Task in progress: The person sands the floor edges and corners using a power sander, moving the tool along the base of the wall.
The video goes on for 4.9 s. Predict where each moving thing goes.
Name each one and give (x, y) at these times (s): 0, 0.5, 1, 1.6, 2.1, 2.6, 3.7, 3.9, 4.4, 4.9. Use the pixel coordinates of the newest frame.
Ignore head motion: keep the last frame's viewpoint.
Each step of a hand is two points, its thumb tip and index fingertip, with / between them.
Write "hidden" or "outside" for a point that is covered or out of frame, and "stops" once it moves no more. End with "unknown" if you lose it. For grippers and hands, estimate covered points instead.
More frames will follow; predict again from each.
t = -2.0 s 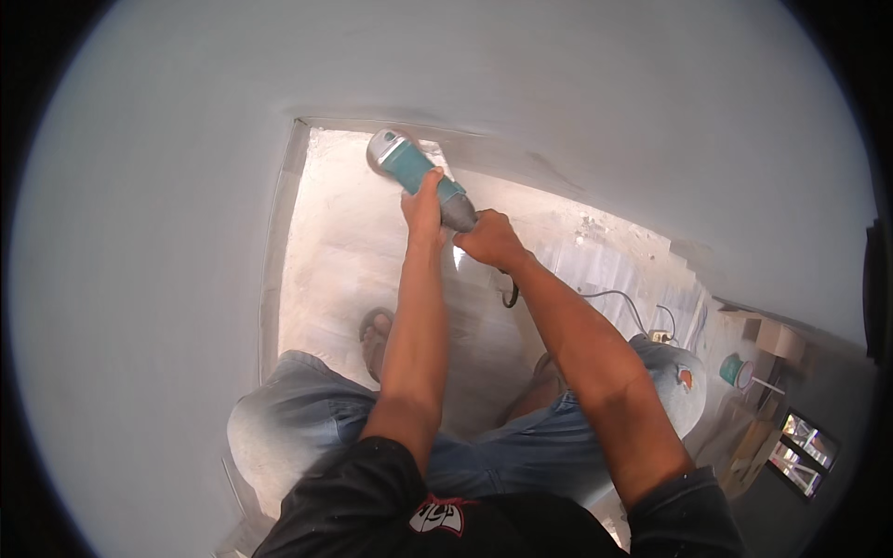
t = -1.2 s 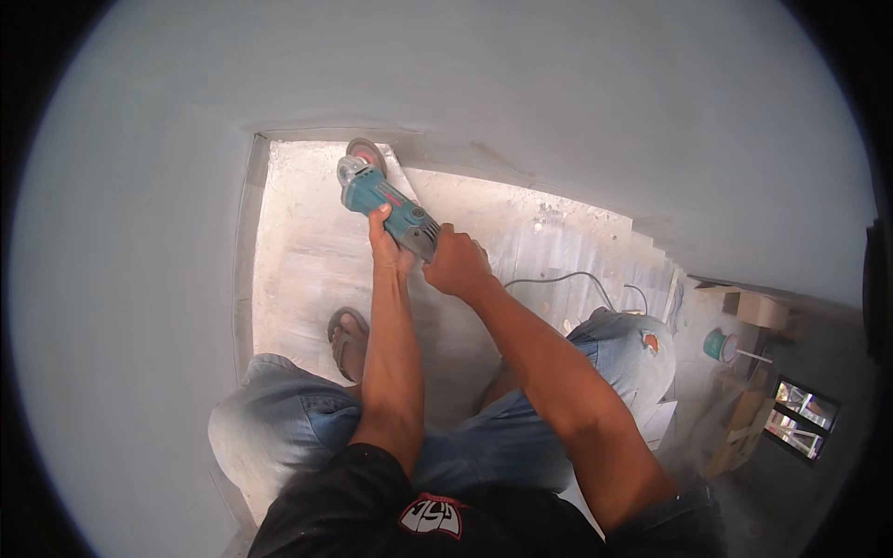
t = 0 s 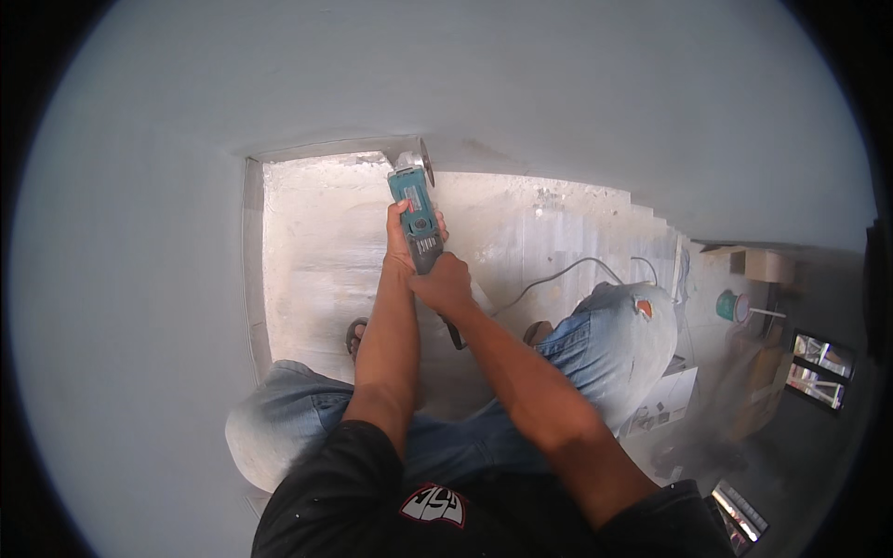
teal corded angle grinder: (419, 218) (417, 230) (412, 234) (412, 237) (412, 232) stops
left hand: (400, 200)/(434, 207) (423, 211)/(430, 226) (419, 215)/(428, 230) (418, 216)/(426, 229) (416, 211)/(424, 223) (418, 208)/(424, 218) stops
right hand: (414, 281)/(434, 274) (407, 294)/(429, 288) (406, 297)/(426, 290) (405, 298)/(423, 293) (405, 295)/(422, 290) (406, 291)/(422, 287) stops

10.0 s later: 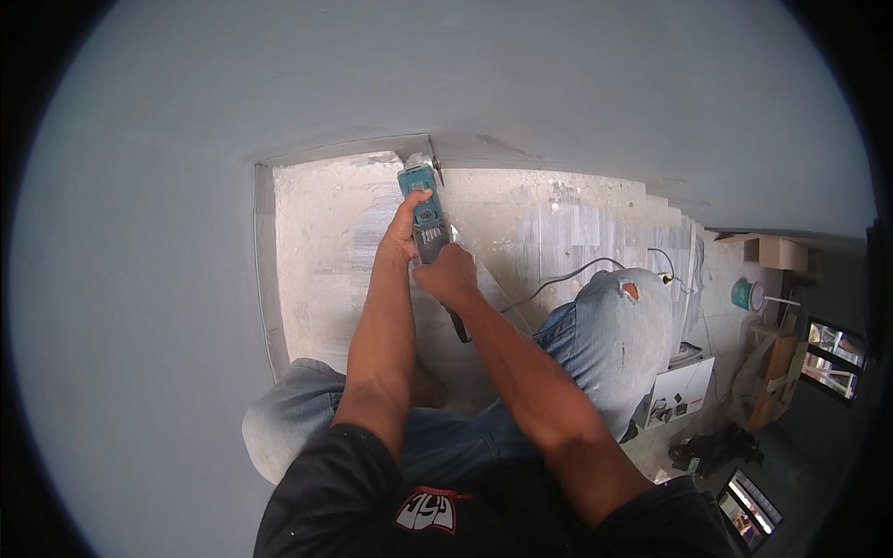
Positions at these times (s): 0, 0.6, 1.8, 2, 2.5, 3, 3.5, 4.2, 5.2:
teal corded angle grinder: (426, 211) (424, 213) (421, 214) (422, 214) (428, 218) (431, 229) (457, 222) (477, 214) (464, 219)
left hand: (426, 191)/(437, 203) (427, 190)/(437, 201) (422, 192)/(433, 203) (424, 192)/(433, 202) (430, 196)/(439, 206) (436, 209)/(444, 218) (469, 217)/(463, 224) (488, 199)/(496, 219) (479, 206)/(478, 218)
right hand: (423, 271)/(439, 268) (420, 270)/(437, 267) (416, 273)/(433, 267) (417, 273)/(433, 268) (421, 271)/(437, 269) (422, 284)/(447, 274) (454, 281)/(481, 270) (460, 250)/(458, 255) (454, 247)/(454, 248)

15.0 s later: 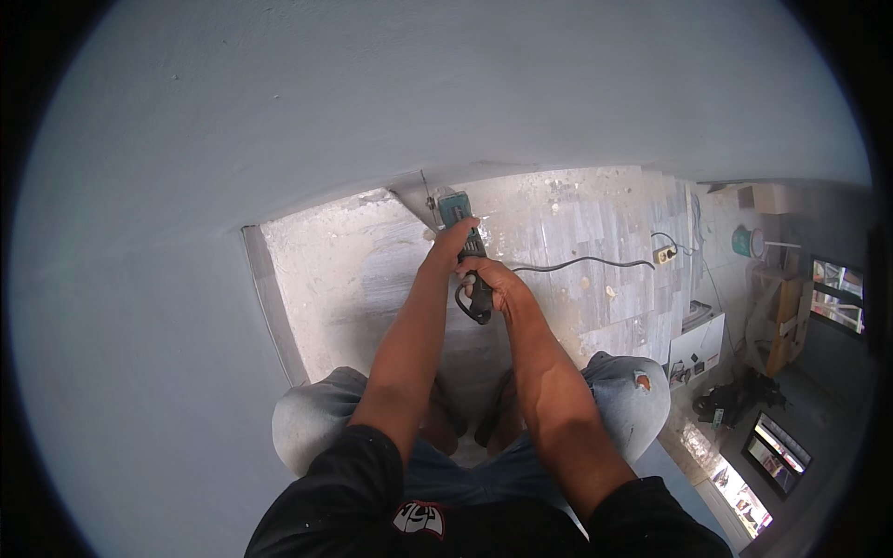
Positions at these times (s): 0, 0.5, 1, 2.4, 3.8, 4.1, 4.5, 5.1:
right hand: (458, 265)/(459, 265) (457, 266)/(456, 264) (460, 263)/(460, 261) (460, 265)/(460, 265) (469, 271)/(471, 270) (469, 273)/(470, 272) stops

